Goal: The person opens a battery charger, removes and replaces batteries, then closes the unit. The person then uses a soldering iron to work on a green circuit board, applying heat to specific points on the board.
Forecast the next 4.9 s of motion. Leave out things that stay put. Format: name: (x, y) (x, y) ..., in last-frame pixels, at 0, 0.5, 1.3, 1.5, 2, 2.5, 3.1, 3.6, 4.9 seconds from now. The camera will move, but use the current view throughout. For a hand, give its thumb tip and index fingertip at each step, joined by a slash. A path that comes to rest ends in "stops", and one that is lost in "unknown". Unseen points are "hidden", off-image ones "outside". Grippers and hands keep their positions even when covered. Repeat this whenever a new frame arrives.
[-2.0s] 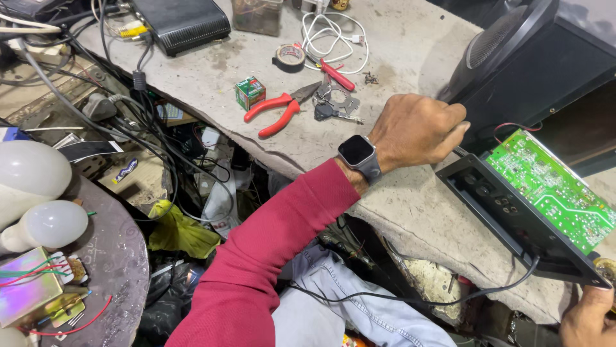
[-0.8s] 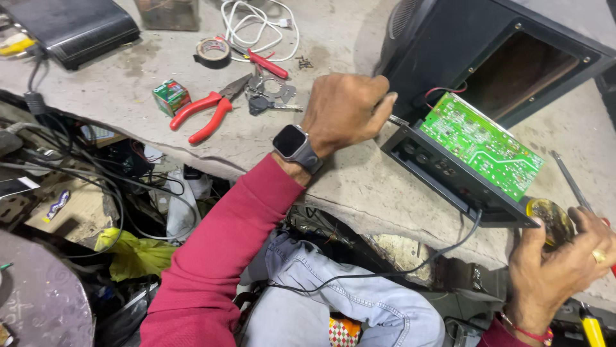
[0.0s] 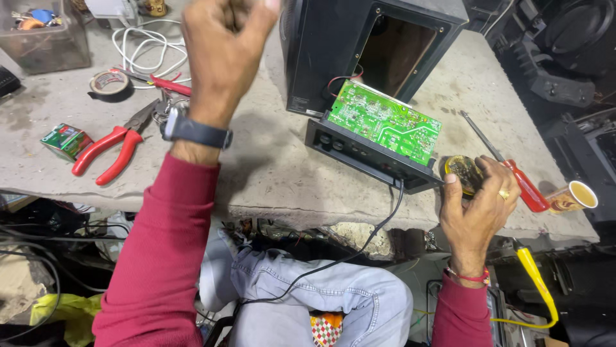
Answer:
black digital blood pressure monitor: hidden hidden (231, 0) (227, 46) (235, 109) (253, 125) (250, 124) (255, 132) (253, 132)
right hand: (449, 177)/(479, 164) (448, 177)/(478, 163) (446, 176)/(474, 164) (445, 176)/(472, 164) (443, 181)/(464, 171) (442, 183)/(461, 173) stops

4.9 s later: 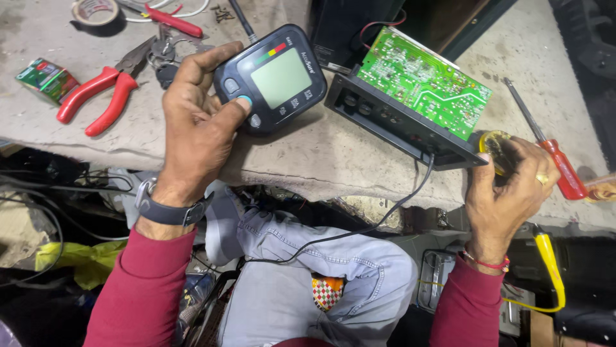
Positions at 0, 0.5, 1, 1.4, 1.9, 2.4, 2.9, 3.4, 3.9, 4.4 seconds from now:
black digital blood pressure monitor: (270, 80) (271, 77) (269, 77) (269, 79) (270, 76) (280, 71) (233, 65) (225, 75) (230, 78) (217, 70)
black battery cover with white label: hidden hidden hidden hidden hidden hidden (241, 84) (225, 72) (233, 77) (225, 70)
left hand: (244, 101)/(232, 49) (245, 98)/(232, 46) (242, 99)/(229, 46) (244, 101)/(230, 47) (243, 98)/(231, 47) (302, 109)/(238, 37) (189, 42)/(224, 32) (154, 41)/(210, 34) (163, 41)/(215, 36) (161, 32)/(217, 31)
right hand: (480, 156)/(502, 149) (480, 154)/(504, 147) (482, 158)/(501, 150) (479, 156)/(501, 150) (510, 169)/(547, 152) (460, 163)/(529, 141) (444, 155)/(493, 131) (446, 152)/(477, 137) (455, 175)/(521, 158) (211, 119)/(211, 1)

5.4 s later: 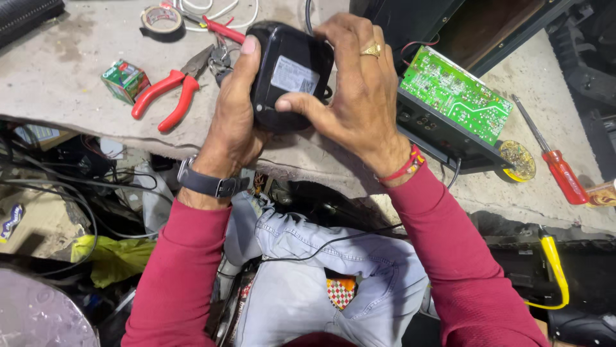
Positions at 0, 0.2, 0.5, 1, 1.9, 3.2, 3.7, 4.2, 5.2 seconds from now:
black digital blood pressure monitor: (290, 77) (279, 77) (281, 76) (267, 71) (247, 65) (277, 77) (282, 82) (282, 79) (269, 82)
black battery cover with white label: (295, 75) (286, 74) (291, 75) (271, 61) hidden (352, 42) hidden hidden hidden
blue and red AA battery: hidden hidden hidden hidden hidden (279, 88) (283, 94) (285, 92) (266, 94)
left hand: (244, 43)/(291, 54) (237, 43)/(287, 50) (242, 44)/(286, 53) (228, 42)/(276, 48) (229, 43)/(258, 35) (227, 42)/(278, 45) (235, 47)/(275, 47) (234, 47)/(277, 47) (210, 45)/(259, 41)
right hand: (276, 107)/(323, 41) (284, 107)/(303, 50) (298, 107)/(304, 41) (296, 92)/(283, 42) (274, 91)/(231, 5) (371, 60)/(391, 51) unknown

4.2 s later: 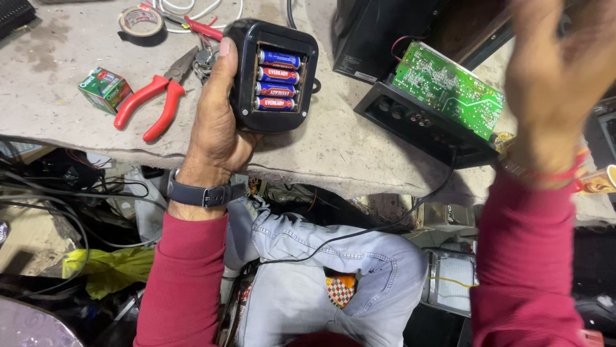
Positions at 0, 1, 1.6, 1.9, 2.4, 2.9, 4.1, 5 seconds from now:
black digital blood pressure monitor: (272, 76) (258, 80) (255, 85) (266, 78) (279, 82) (288, 77) (265, 86) (287, 88)
blue and red AA battery: (276, 90) (257, 93) (252, 98) (270, 92) (281, 99) hidden (367, 140) (345, 153)
left hand: (220, 45)/(265, 43) (194, 44)/(246, 38) (184, 39)/(255, 41) (197, 51)/(250, 44) (243, 60)/(255, 68) (254, 47)/(268, 74) (205, 36)/(248, 35) (247, 49)/(252, 38)
right hand: (511, 1)/outside (280, 129)/(298, 87) (270, 144)/(286, 105) (285, 123)/(301, 86) (291, 108)/(294, 95) (292, 121)/(276, 107) (350, 129)/(360, 121) (311, 144)/(337, 148)

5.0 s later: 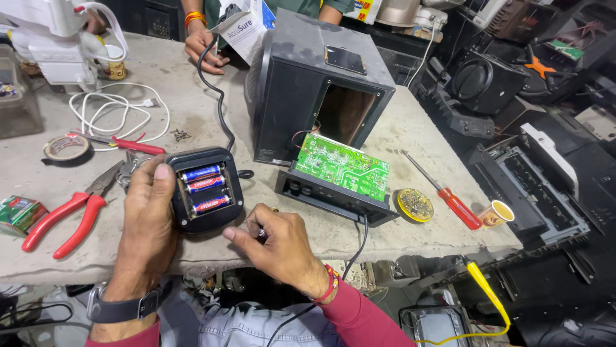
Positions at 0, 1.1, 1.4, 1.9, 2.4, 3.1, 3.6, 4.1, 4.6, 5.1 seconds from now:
black digital blood pressure monitor: (205, 189) (211, 193) (212, 192) (210, 192) (211, 192) (211, 192) (210, 194) (212, 185) (216, 188) (218, 187)
blue and red AA battery: (262, 234) hidden hidden hidden hidden (253, 242) (239, 227) (270, 192) (270, 188) (271, 195)
left hand: (161, 167)/(170, 155) (171, 172)/(173, 159) (175, 172)/(175, 159) (177, 172)/(174, 159) (178, 173)/(174, 160) (180, 173)/(173, 159) (176, 175)/(171, 159) (178, 184)/(163, 154) (187, 186)/(163, 156) (194, 184)/(170, 155)
right hand: (229, 233)/(254, 232) (260, 311)/(309, 307) (224, 244)/(261, 244) (219, 246)/(251, 245) (219, 249)/(248, 244) (243, 245)/(244, 231) (229, 234)/(234, 217) (267, 201)/(279, 188) (269, 195)/(286, 179) (273, 208)/(270, 212)

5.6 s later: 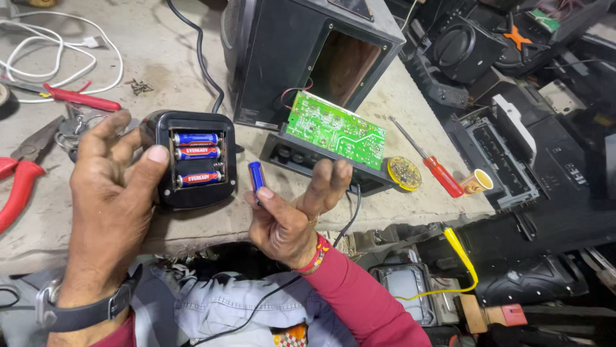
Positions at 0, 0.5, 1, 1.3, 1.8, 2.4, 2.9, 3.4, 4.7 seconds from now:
blue and red AA battery: (257, 179) (248, 177) (255, 166) (359, 160) (319, 182) hidden hidden (234, 172) (193, 183)
left hand: (158, 155)/(131, 120) (157, 159)/(133, 128) (158, 155)/(131, 125) (150, 155)/(132, 129) (145, 150)/(143, 128) (155, 155)/(145, 130) (153, 157)/(143, 132) (151, 157)/(141, 132) (185, 183)/(147, 130)
right hand: (256, 190)/(264, 193) (245, 188)/(258, 186) (256, 180)/(269, 178) (345, 193)/(382, 191) (327, 187)/(346, 155) (237, 189)/(249, 174) (241, 180)/(239, 161) (232, 182)/(241, 160) (206, 188)/(200, 172)

